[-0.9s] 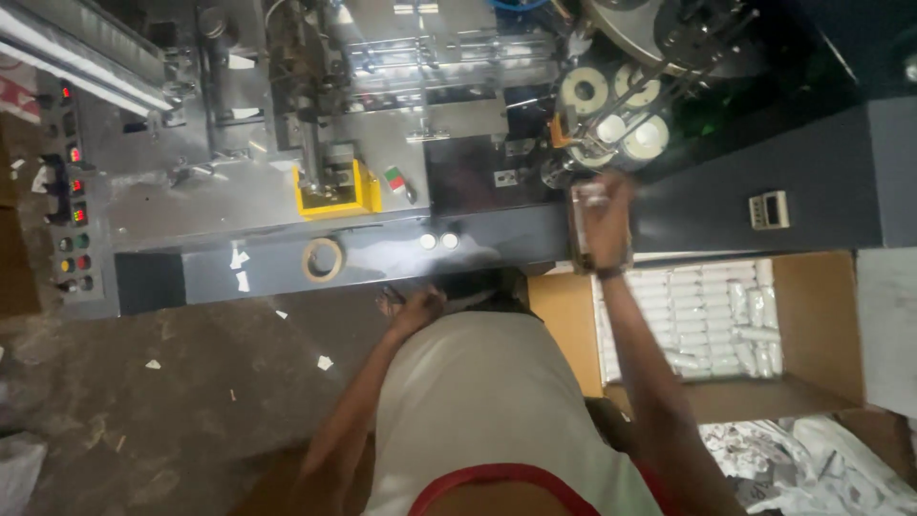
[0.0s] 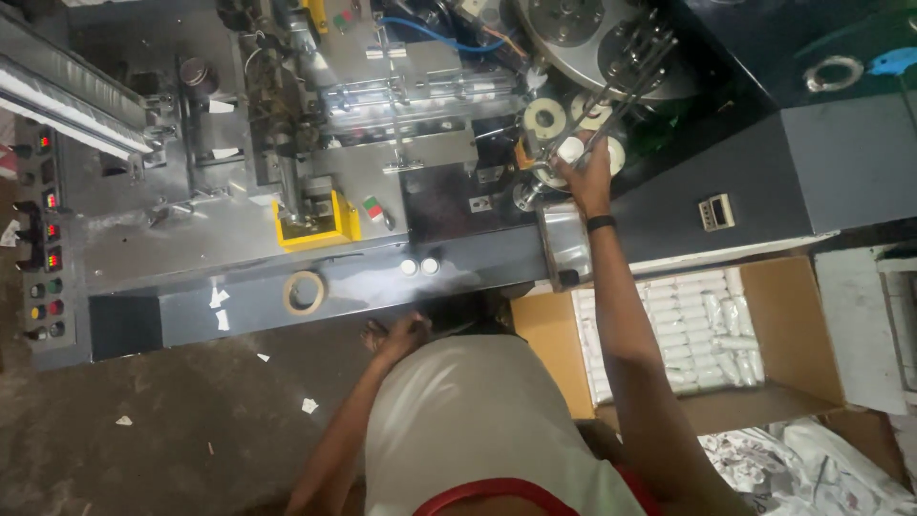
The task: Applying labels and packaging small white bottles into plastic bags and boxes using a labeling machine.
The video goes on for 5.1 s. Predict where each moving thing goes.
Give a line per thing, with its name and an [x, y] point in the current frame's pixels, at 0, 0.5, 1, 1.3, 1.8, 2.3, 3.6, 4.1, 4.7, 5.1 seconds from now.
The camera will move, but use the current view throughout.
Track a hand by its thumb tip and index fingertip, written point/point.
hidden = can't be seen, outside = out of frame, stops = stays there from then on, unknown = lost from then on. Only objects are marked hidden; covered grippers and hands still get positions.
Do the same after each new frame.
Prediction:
small white bottle: [570, 149] [571, 149] [483, 230] [440, 269] [449, 274] [580, 153] hidden [452, 244] stops
clear plastic bag: hidden hidden hidden hidden hidden hidden hidden hidden [392, 297] [408, 270]
left hand: [425, 325]/[427, 327] [429, 324]/[427, 326] [420, 323]/[421, 327] [407, 335]/[407, 332] [400, 351]/[397, 347] [414, 339]/[413, 339] [397, 350]/[394, 348] [399, 352]/[393, 350] [391, 299]/[389, 294] [394, 258]/[394, 254]
right hand: [553, 160]/[581, 136] [558, 157]/[582, 129] [486, 190]/[498, 157] [431, 281]/[425, 261] [436, 280]/[437, 265] [564, 169]/[590, 135] [426, 281]/[417, 259] [439, 252]/[446, 229] [399, 297]/[399, 292] [410, 258]/[407, 261]

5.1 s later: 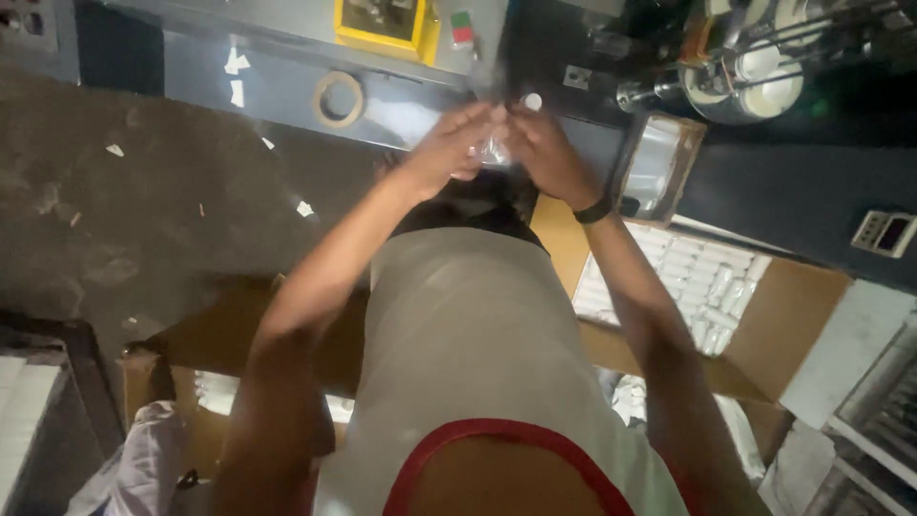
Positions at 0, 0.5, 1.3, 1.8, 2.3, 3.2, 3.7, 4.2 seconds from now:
small white bottle: [489, 135] [489, 135] [517, 173] [546, 211] [565, 196] hidden hidden hidden
clear plastic bag: [493, 140] [487, 125] [522, 166] [552, 201] [570, 190] hidden hidden hidden
small white bottle: hidden hidden [736, 67] [736, 67] [736, 67] [736, 67] [845, 30] [575, 61]
left hand: [482, 118]/[482, 110] [479, 171]/[488, 151] [488, 172]/[492, 155] [560, 144]/[561, 121] [570, 154]/[566, 145] [529, 206]/[529, 188] [512, 199]/[504, 180] [478, 201]/[467, 184]
right hand: [503, 127]/[495, 127] [510, 133]/[506, 122] [468, 196]/[464, 192] [575, 147]/[567, 131] [550, 199]/[589, 137] [725, 216]/[780, 191] [850, 57]/outside [580, 77]/[593, 38]

